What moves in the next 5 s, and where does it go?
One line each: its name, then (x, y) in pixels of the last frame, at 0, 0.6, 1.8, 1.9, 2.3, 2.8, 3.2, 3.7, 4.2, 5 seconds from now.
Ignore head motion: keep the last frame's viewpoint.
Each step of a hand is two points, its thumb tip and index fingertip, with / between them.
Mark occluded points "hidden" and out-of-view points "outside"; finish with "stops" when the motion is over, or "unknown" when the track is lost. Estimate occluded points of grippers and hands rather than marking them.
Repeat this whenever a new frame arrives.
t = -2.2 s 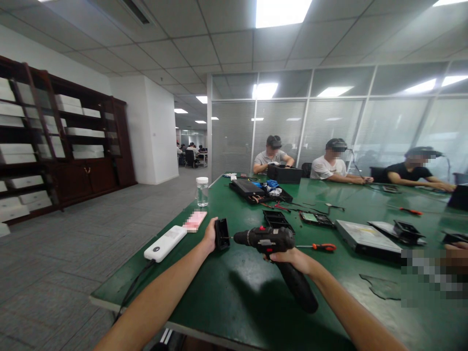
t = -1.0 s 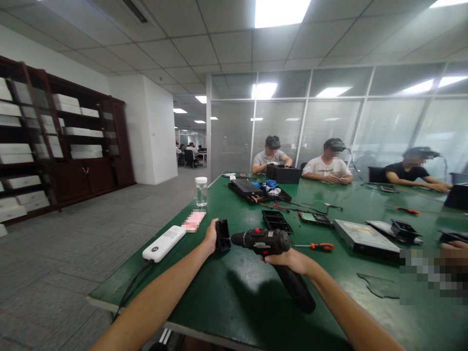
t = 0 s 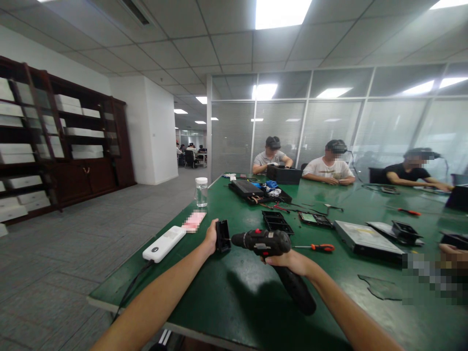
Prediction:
right hand: (268, 262)/(261, 257) (270, 265)/(262, 263) stops

